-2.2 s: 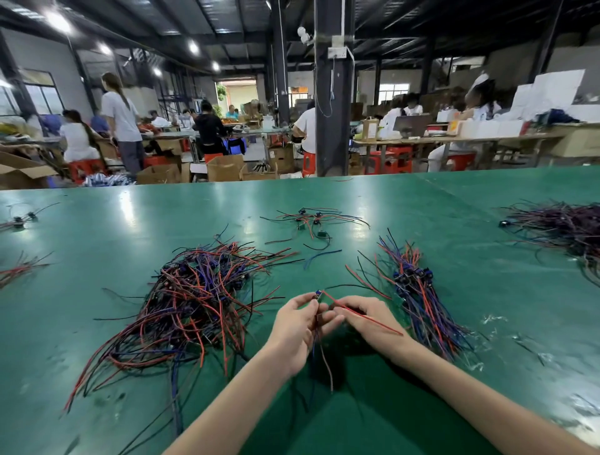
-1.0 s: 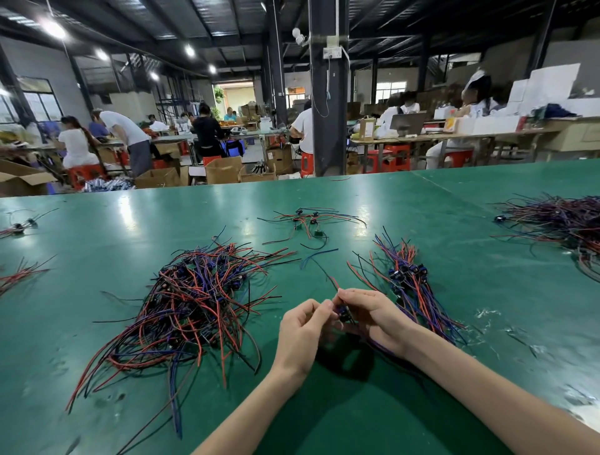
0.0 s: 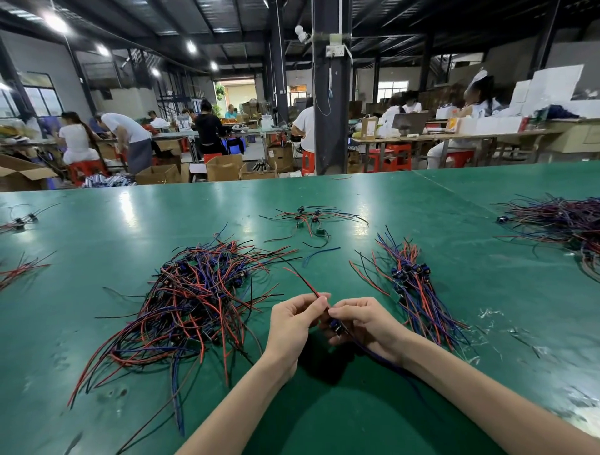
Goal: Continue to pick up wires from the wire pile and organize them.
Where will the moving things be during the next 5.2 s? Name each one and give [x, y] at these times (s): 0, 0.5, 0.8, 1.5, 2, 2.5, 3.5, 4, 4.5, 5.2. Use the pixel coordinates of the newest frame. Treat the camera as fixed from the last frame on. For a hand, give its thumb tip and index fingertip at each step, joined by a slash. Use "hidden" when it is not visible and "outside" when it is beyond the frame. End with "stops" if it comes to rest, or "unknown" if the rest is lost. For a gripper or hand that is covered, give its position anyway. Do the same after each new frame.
left hand: [326, 299]/[331, 300] [329, 303]/[330, 307] [326, 299]/[326, 305] [282, 278]/[283, 283] [270, 277]/[270, 280] [262, 271]/[269, 279] [317, 298]/[318, 301] [326, 303]/[330, 306] [326, 304]/[325, 310] [265, 276]/[267, 282]
right hand: [327, 316]/[324, 320] [327, 319]/[327, 328] [327, 316]/[326, 326] [321, 319]/[322, 330] [323, 321]/[324, 332] [324, 321]/[326, 333] [328, 312]/[326, 324] [327, 316]/[329, 327] [325, 317]/[329, 328] [322, 325]/[324, 335]

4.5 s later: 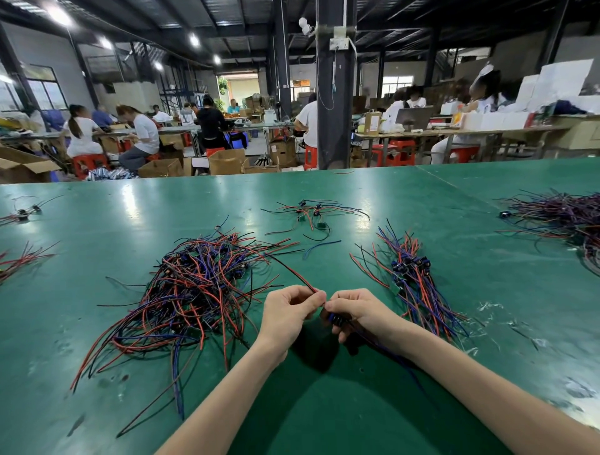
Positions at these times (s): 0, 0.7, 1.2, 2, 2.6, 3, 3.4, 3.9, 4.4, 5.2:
red, black and blue wire harness with small black module: [336, 319] [333, 323] [330, 323] [336, 287] [333, 281] [330, 278] [335, 280] [352, 270] [363, 264] [362, 269]
left hand: [325, 294]/[324, 300] [265, 267]/[266, 272] [257, 265]/[264, 272] [339, 300]/[347, 303] [336, 302]/[343, 304] [336, 298]/[342, 299] [340, 302]/[345, 315] [361, 310]/[361, 316] [376, 322]/[379, 324] [386, 330]/[383, 331]
right hand: [324, 307]/[327, 318] [321, 315]/[322, 324] [322, 319]/[315, 321] [337, 283]/[331, 278] [335, 295]/[328, 275] [332, 291]/[327, 294] [334, 296]/[330, 294] [348, 283]/[345, 282] [359, 275]/[358, 274] [358, 280]/[356, 280]

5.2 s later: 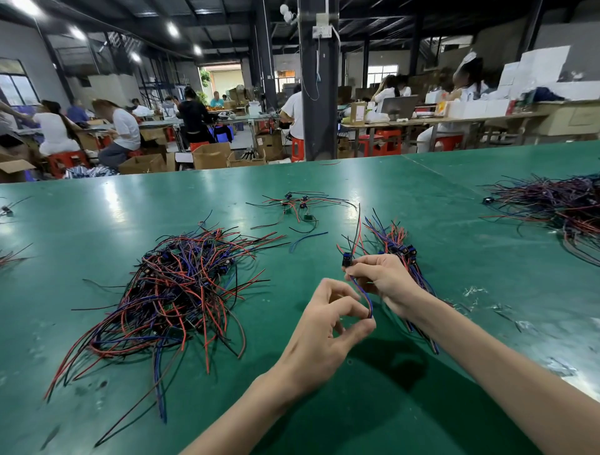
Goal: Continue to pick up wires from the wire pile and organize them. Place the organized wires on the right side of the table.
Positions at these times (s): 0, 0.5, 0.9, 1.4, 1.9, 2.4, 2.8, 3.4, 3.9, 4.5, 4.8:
red, black and blue wire harness with small black module: [348, 260] [343, 264] [353, 254] [360, 231] [394, 249] hidden hidden hidden hidden hidden hidden
red, black and blue wire harness with small black module: hidden hidden hidden hidden hidden hidden hidden hidden hidden [203, 230] [180, 165]
left hand: [373, 320]/[370, 322] [372, 320]/[367, 324] [369, 323]/[362, 331] [349, 334]/[349, 339] [352, 315]/[357, 332] [328, 299]/[340, 314] [244, 278]/[255, 245] [204, 249]/[205, 243] [200, 241]/[209, 228] [198, 229]/[204, 225] [187, 168]/[178, 164]
right hand: [344, 271]/[343, 272] [342, 275]/[342, 276] [349, 265]/[349, 267] [357, 243]/[355, 243] [400, 257]/[397, 254] [365, 251]/[373, 267] [342, 281]/[354, 295] [336, 295]/[324, 286] [337, 299]/[325, 292] [359, 312]/[323, 289] [357, 307]/[320, 284]

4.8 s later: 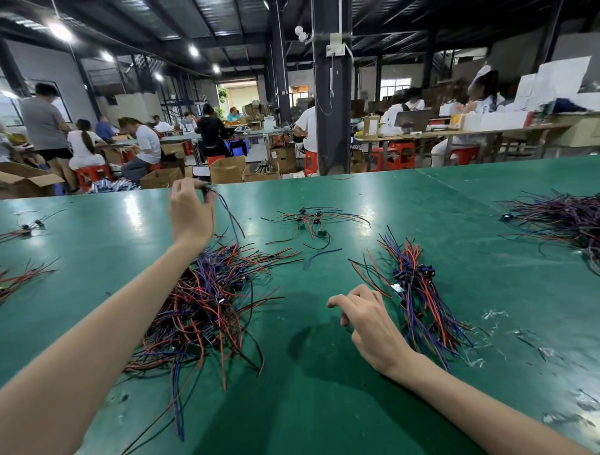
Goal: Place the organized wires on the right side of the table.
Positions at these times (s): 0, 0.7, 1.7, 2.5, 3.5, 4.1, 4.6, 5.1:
red, black and blue wire harness with small black module: [201, 186] [320, 306] [328, 323] [334, 329] [338, 331] [342, 332] [346, 331] [344, 336]
left hand: [207, 188]/[199, 185] [319, 293]/[323, 302] [322, 300]/[319, 307] [327, 304]/[333, 308] [317, 297]/[317, 311] [285, 279]/[295, 289] [276, 279]/[286, 285] [269, 281]/[283, 288]
right hand: [372, 327]/[334, 304] [356, 306]/[337, 297] [328, 320]/[325, 317] [323, 328]/[324, 335] [325, 325]/[327, 337] [328, 326]/[331, 336] [333, 326]/[335, 335] [331, 330]/[333, 339]

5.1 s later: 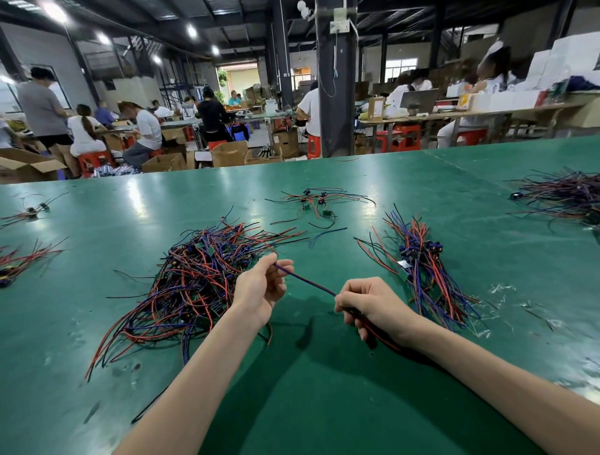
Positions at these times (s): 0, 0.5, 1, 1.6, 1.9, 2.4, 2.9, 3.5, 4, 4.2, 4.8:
left hand: [276, 256]/[290, 263] [276, 264]/[292, 261] [275, 252]/[288, 258] [275, 252]/[291, 263] [275, 253]/[293, 263] [318, 275]/[325, 279] [295, 265]/[301, 268] [283, 259]/[286, 263] [282, 255]/[284, 258] [281, 255]/[287, 255] [283, 257]/[289, 260]

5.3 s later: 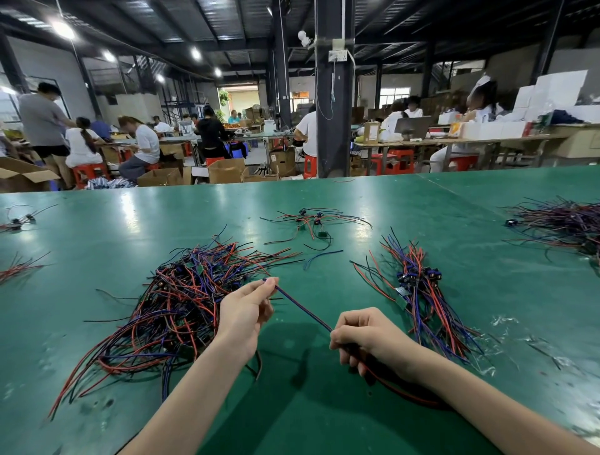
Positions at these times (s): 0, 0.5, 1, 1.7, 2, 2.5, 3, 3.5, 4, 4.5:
red, black and blue wire harness with small black module: [349, 346] [350, 345] [350, 345] [350, 342] [350, 339] [351, 334] [349, 335] [338, 337] [339, 307] [339, 302]
left hand: [275, 282]/[276, 282] [276, 287]/[276, 285] [277, 288]/[278, 287] [274, 288]/[277, 281] [272, 288]/[275, 281] [273, 286]/[276, 278] [273, 283]/[276, 276] [268, 278]/[269, 278] [335, 317]/[337, 315] [337, 315]/[341, 320]
right hand: [331, 341]/[336, 349] [332, 342]/[334, 348] [332, 343]/[334, 349] [335, 336]/[335, 348] [333, 331]/[333, 345] [335, 328]/[335, 342] [333, 330]/[334, 344] [328, 330]/[324, 339] [337, 305]/[331, 296] [330, 318]/[325, 293]

